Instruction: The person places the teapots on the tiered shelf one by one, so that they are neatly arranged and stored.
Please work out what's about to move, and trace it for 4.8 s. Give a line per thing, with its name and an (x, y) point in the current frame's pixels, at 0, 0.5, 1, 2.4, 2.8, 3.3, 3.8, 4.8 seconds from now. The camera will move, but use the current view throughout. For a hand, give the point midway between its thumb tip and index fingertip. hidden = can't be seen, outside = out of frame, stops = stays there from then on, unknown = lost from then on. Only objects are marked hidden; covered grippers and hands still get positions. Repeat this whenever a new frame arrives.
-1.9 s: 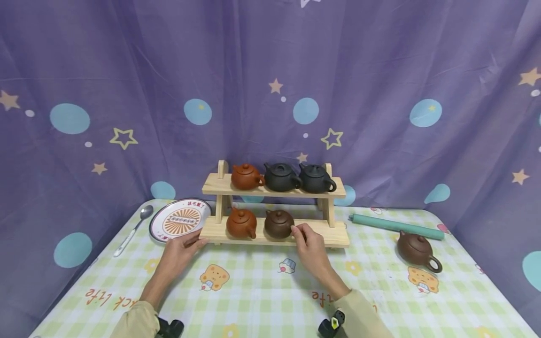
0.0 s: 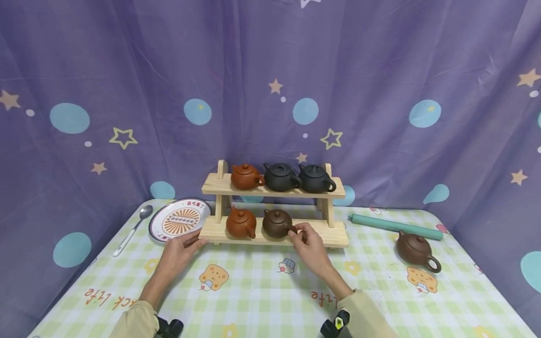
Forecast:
right hand: (284, 232) (302, 233) (332, 241) (405, 256) (426, 258) (434, 260) (431, 262) (431, 265)

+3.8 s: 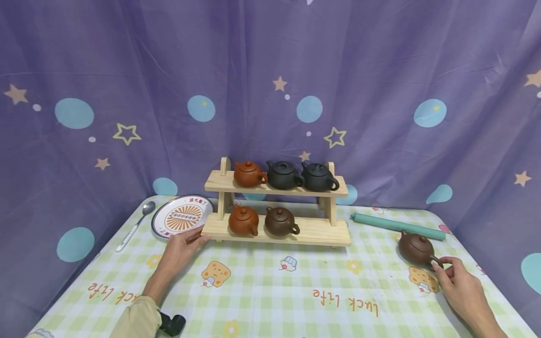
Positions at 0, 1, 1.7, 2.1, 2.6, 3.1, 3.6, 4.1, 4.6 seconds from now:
dark reddish-brown clay teapot: (417, 249) (417, 250) (405, 241) (386, 239) (371, 235) (355, 233) (343, 230) (332, 229) (325, 226)
right hand: (433, 262) (434, 266) (421, 257) (404, 253) (388, 248) (371, 245) (358, 241) (346, 239) (339, 235)

